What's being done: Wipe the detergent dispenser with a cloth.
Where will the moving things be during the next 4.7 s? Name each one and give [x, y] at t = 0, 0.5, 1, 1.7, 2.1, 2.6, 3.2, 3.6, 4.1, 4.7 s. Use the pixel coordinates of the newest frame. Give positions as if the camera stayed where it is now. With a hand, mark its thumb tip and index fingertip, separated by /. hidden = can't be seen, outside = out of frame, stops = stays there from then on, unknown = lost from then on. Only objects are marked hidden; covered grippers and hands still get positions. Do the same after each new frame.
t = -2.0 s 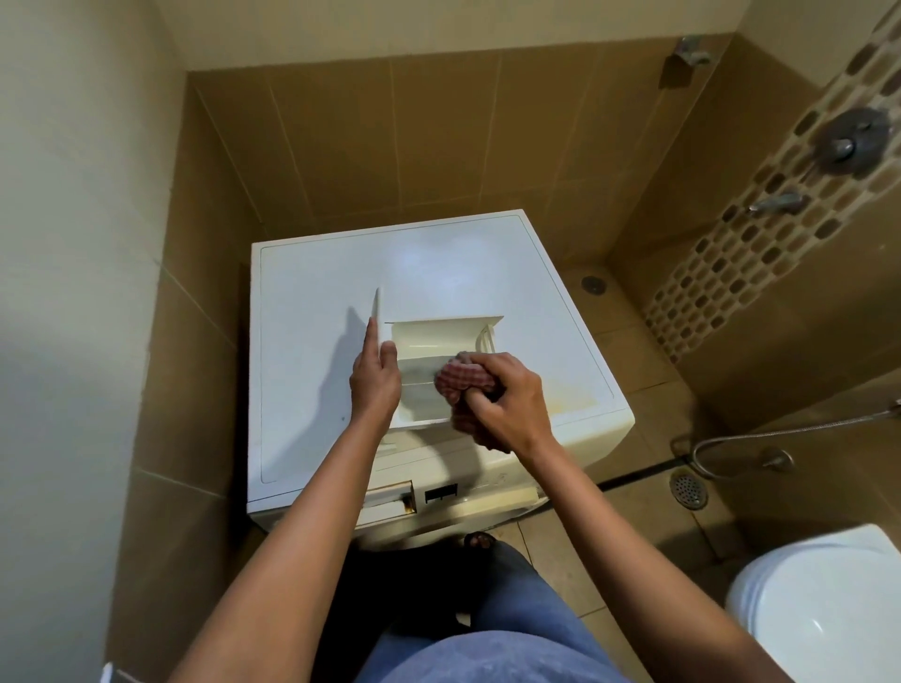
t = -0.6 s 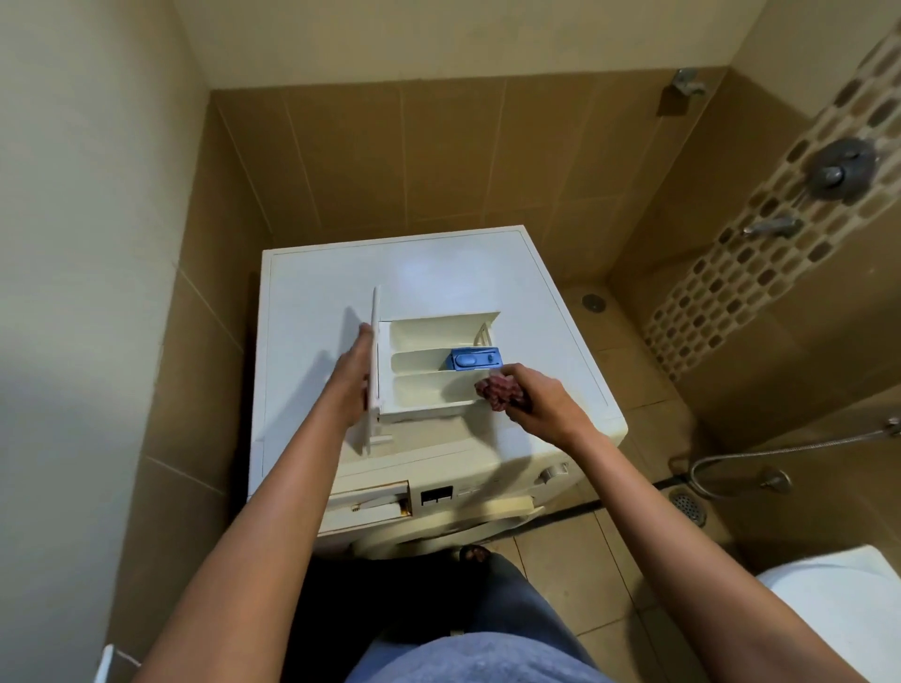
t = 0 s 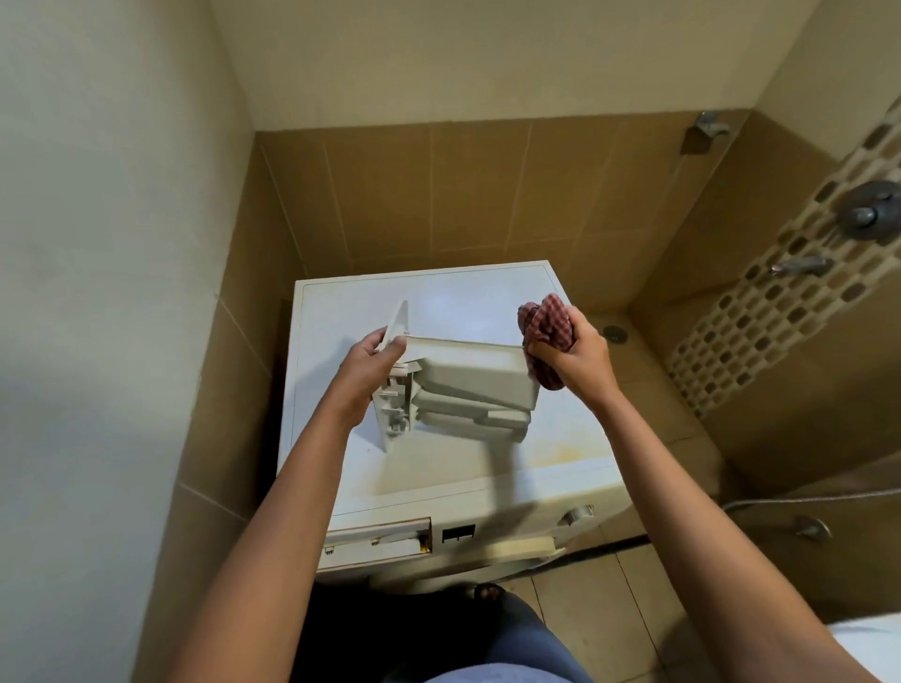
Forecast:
red checkered cloth: [546, 332] [448, 342] [535, 365] [521, 365] [545, 321] [446, 369] [449, 356] [522, 361] [485, 363] [520, 390]
left hand: [404, 336]/[398, 329] [391, 312]/[396, 319] [398, 314]/[395, 320] [399, 311]/[404, 328] [398, 312]/[397, 322] [397, 311]/[395, 323] [396, 310]/[399, 322] [402, 314]/[408, 327] [405, 317]/[408, 331] [388, 351]/[398, 364]
right hand: [534, 345]/[542, 316] [429, 362]/[418, 324] [539, 380]/[527, 353] [523, 386]/[509, 358] [537, 335]/[557, 294] [441, 411]/[445, 348] [426, 398]/[438, 343] [474, 385]/[512, 340] [477, 391]/[483, 338] [516, 382]/[538, 367]

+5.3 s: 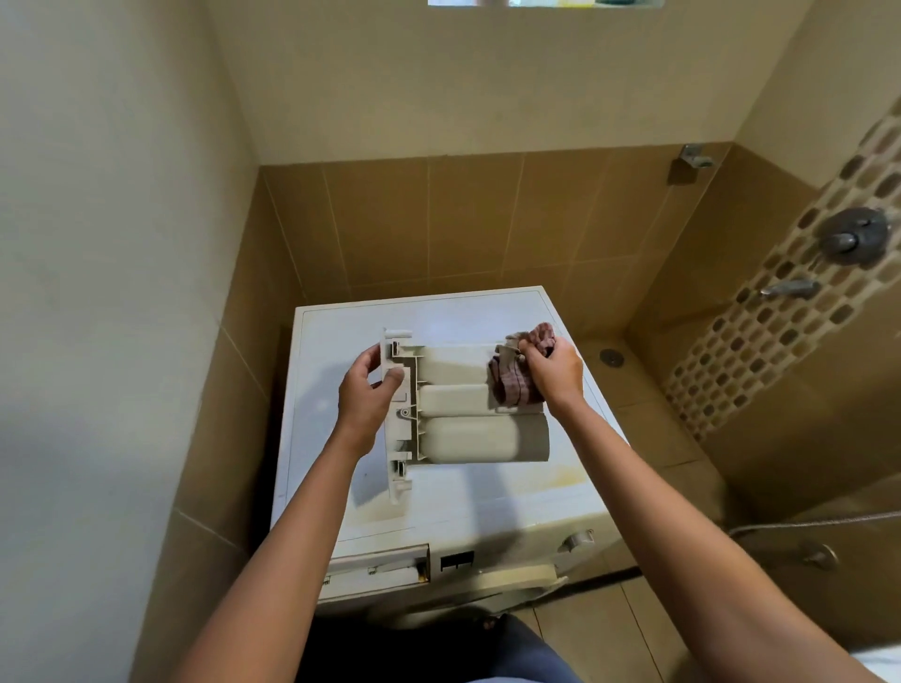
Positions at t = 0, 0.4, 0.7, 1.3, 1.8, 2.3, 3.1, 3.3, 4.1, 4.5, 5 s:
white detergent dispenser drawer: [467, 403] [455, 434] [446, 440] [445, 445] [444, 447] [449, 443] [451, 440] [446, 438] [444, 440] [448, 440] [454, 443]
red checkered cloth: [518, 370] [503, 411] [471, 410] [440, 409] [442, 413] [444, 425] [448, 444] [466, 456] [471, 448] [477, 459] [506, 445]
left hand: [399, 371]/[386, 348] [401, 384]/[388, 368] [402, 398]/[397, 384] [397, 395]/[391, 377] [398, 394]/[391, 377] [406, 396]/[396, 386] [408, 395]/[393, 385] [408, 396]/[392, 385] [408, 396]/[390, 370] stops
right hand: [522, 340]/[531, 353] [515, 388]/[512, 383] [475, 400]/[468, 395] [428, 439]/[424, 409] [420, 444]/[422, 413] [416, 465]/[424, 422] [426, 487]/[422, 440] [464, 474]/[467, 440] [479, 414]/[485, 416] [488, 415]/[491, 415] [527, 418]/[522, 432]

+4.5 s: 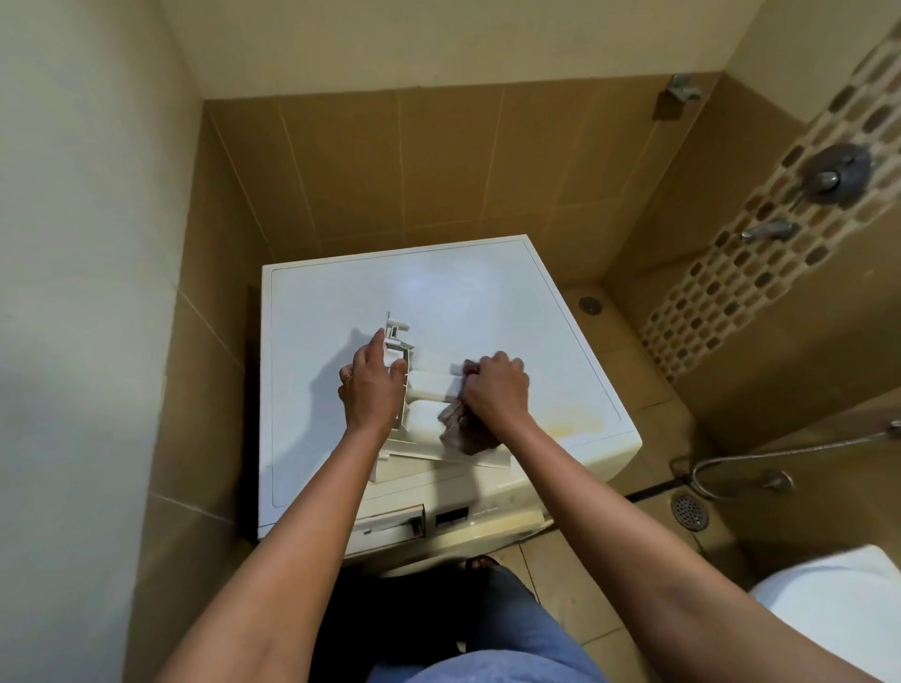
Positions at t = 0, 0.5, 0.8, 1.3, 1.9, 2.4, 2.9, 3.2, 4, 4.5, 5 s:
white detergent dispenser drawer: [439, 403] [445, 405] [440, 404] [443, 408] [445, 407] [443, 406] [447, 403] [448, 406] [425, 392] [423, 387] [427, 398]
red checkered cloth: [469, 420] [498, 404] [472, 415] [463, 415] [484, 415] [463, 418] [463, 432] [492, 437] [457, 397] [566, 361] [403, 369]
left hand: [398, 359]/[377, 332] [395, 360]/[376, 334] [396, 359]/[377, 334] [396, 360]/[377, 335] [398, 359]/[377, 332] [398, 359]/[379, 333] [399, 360]/[377, 347] [397, 359]/[385, 377] [351, 360]/[352, 361] [342, 371]/[349, 371] [356, 365]/[364, 363]
right hand: [479, 375]/[481, 374] [518, 375]/[513, 390] [469, 371]/[469, 371] [466, 410]/[467, 387] [497, 377]/[494, 386] [464, 423]/[462, 391] [466, 454]/[456, 418] [499, 448]/[498, 403] [467, 362]/[454, 348] [590, 352]/[599, 326] [386, 340]/[375, 340]

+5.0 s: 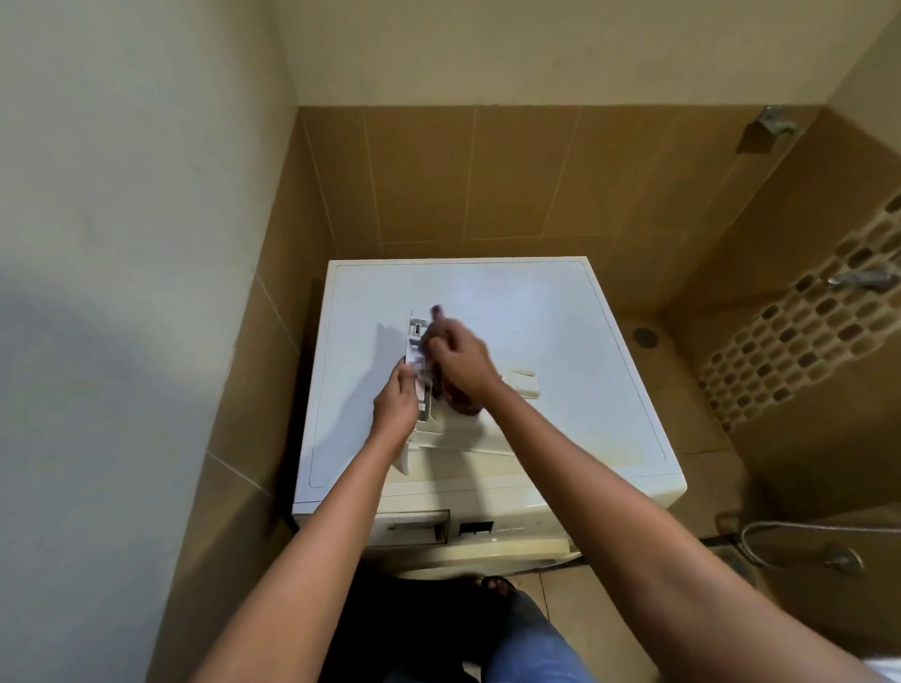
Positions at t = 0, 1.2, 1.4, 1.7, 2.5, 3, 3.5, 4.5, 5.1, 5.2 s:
white detergent dispenser drawer: [467, 406] [481, 405] [482, 403] [486, 404] [458, 350] [474, 353] [470, 367] [464, 354] stops
red checkered cloth: [448, 373] [437, 377] [451, 404] [452, 405] [511, 392] [558, 341] [516, 328] [536, 433] [480, 358] [429, 315]
left hand: [404, 363]/[412, 363] [411, 366]/[426, 365] [405, 369]/[428, 358] [403, 374]/[429, 380] [438, 340]/[435, 341] [427, 322]/[448, 339] [416, 319]/[445, 340] [424, 329]/[441, 348] [389, 331]/[434, 331] [384, 338]/[436, 334]
right hand: [435, 343]/[425, 342] [444, 374]/[431, 368] [438, 411]/[426, 404] [435, 419]/[432, 406] [499, 372]/[494, 346] [557, 312]/[546, 285] [436, 317]/[423, 291] [524, 377]/[520, 343] [434, 311]/[437, 273] [424, 331]/[418, 303]

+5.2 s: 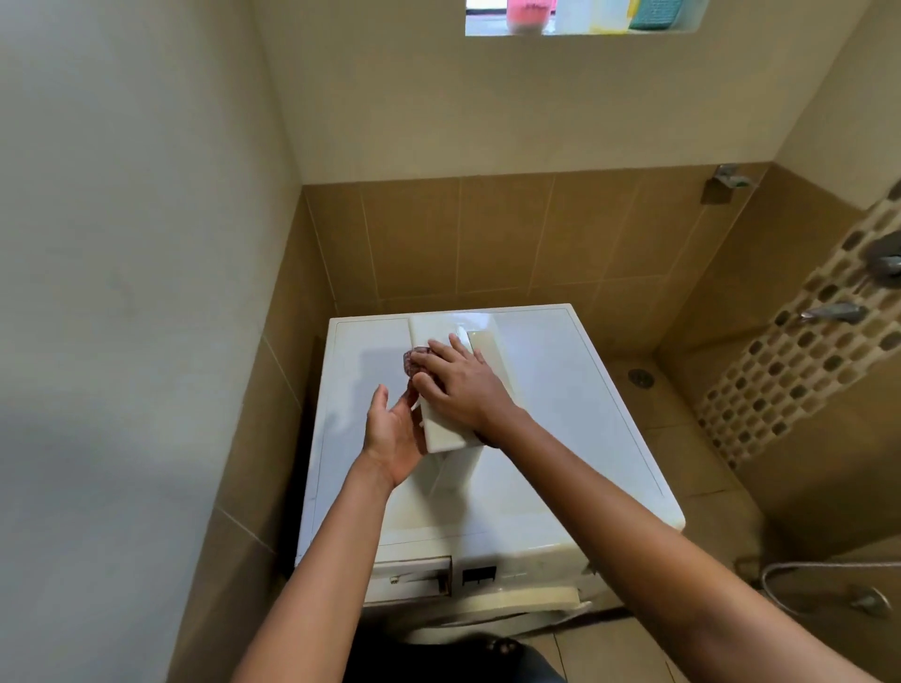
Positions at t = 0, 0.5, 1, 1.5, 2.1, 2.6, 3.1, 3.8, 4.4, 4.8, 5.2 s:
white detergent dispenser drawer: [456, 403] [469, 396] [467, 402] [461, 362] [454, 342] [446, 334] [448, 335] [464, 349] [461, 357] [472, 362] [499, 363]
red checkered cloth: [422, 363] [436, 370] [540, 378] [541, 382] [524, 410] [516, 450] [494, 370] [484, 418] [475, 442] [518, 416] [481, 338]
left hand: [382, 386]/[430, 380] [443, 433]/[444, 411] [437, 387]/[396, 371] [470, 368]/[423, 378] [465, 367]/[430, 349] [467, 360]/[416, 342] [456, 348]/[408, 330] [454, 348]/[416, 334] [449, 361]/[415, 351] [447, 356]/[438, 344] [453, 342]/[462, 330]
right hand: [418, 378]/[413, 353] [415, 416]/[429, 353] [516, 376]/[506, 344] [523, 375]/[515, 345] [542, 358]/[506, 356] [509, 384]/[480, 398] [492, 364]/[490, 374] [487, 414]/[479, 422] [481, 443]/[473, 443] [504, 365]/[489, 373] [459, 349]/[449, 309]

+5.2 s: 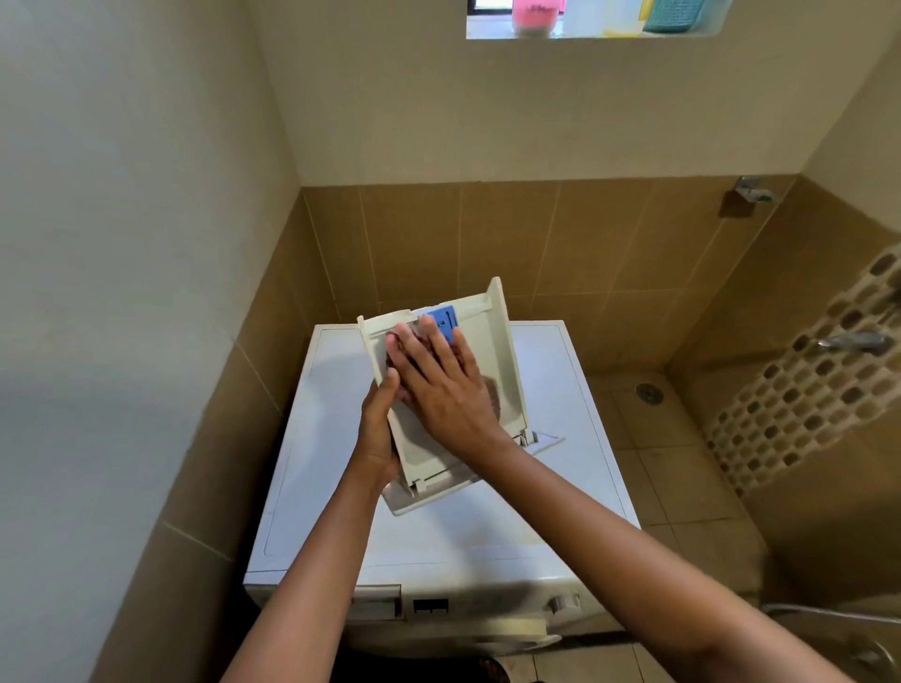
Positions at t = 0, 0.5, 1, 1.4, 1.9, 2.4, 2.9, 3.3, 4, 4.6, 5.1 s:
white detergent dispenser drawer: [450, 394] [440, 389] [432, 383] [429, 387] [404, 396] [400, 401] [401, 402] [376, 401] [391, 410] [382, 418] [372, 423]
red checkered cloth: [429, 369] [469, 428] [404, 347] [413, 421] [447, 394] [412, 385] [421, 406] [447, 395] [437, 424] [409, 410] [407, 453]
left hand: [401, 371]/[415, 358] [393, 363]/[404, 360] [395, 354]/[404, 352] [390, 356]/[389, 355] [367, 356]/[373, 356] [355, 370]/[370, 376] [364, 370]/[373, 373] [337, 374]/[343, 370] [355, 384]/[359, 382] [375, 387]/[358, 400] [367, 373]/[379, 396]
right hand: [405, 381]/[398, 337] [416, 446]/[411, 434] [396, 370]/[390, 349] [388, 452]/[389, 430] [462, 373]/[452, 348] [415, 419]/[410, 377] [409, 446]/[411, 418] [467, 398]/[448, 377] [429, 434]/[428, 408] [412, 445]/[397, 412] [406, 488]/[408, 450]

